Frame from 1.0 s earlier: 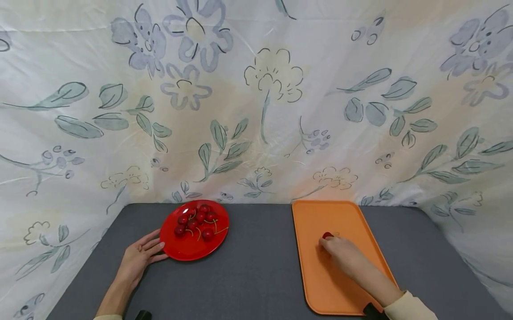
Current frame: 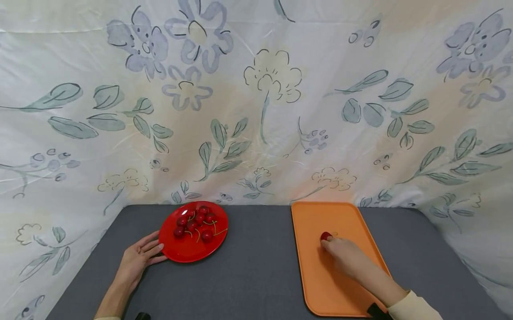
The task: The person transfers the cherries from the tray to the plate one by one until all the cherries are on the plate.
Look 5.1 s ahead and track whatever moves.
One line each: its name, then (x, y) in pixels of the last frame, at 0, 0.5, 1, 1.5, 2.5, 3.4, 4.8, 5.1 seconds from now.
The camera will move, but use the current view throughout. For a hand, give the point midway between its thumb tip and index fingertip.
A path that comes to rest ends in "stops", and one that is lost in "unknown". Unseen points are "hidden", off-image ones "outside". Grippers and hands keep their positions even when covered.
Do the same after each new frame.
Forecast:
red cherry with stem: hidden hidden (344, 249) (345, 251) (312, 232) (277, 208) (205, 223) (206, 224)
right hand: (330, 255) (338, 253) (349, 260) (348, 272) (328, 227) (291, 207) (216, 219) (216, 221)

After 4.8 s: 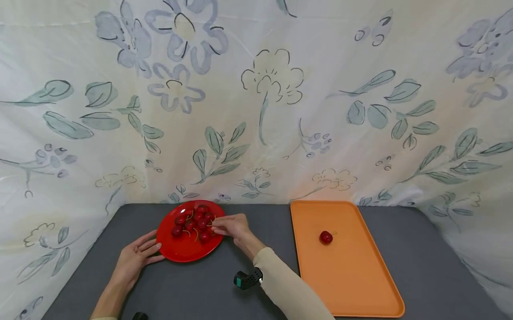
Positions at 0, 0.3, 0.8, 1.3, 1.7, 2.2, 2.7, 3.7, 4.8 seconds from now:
red cherry with stem: (325, 237) (325, 237) (325, 237) (325, 237) (325, 237) (325, 237) (324, 237) (301, 210) (243, 199)
right hand: (215, 223) (215, 224) (220, 215) (274, 201) (301, 209) (336, 228) (333, 236) (316, 216) (254, 208)

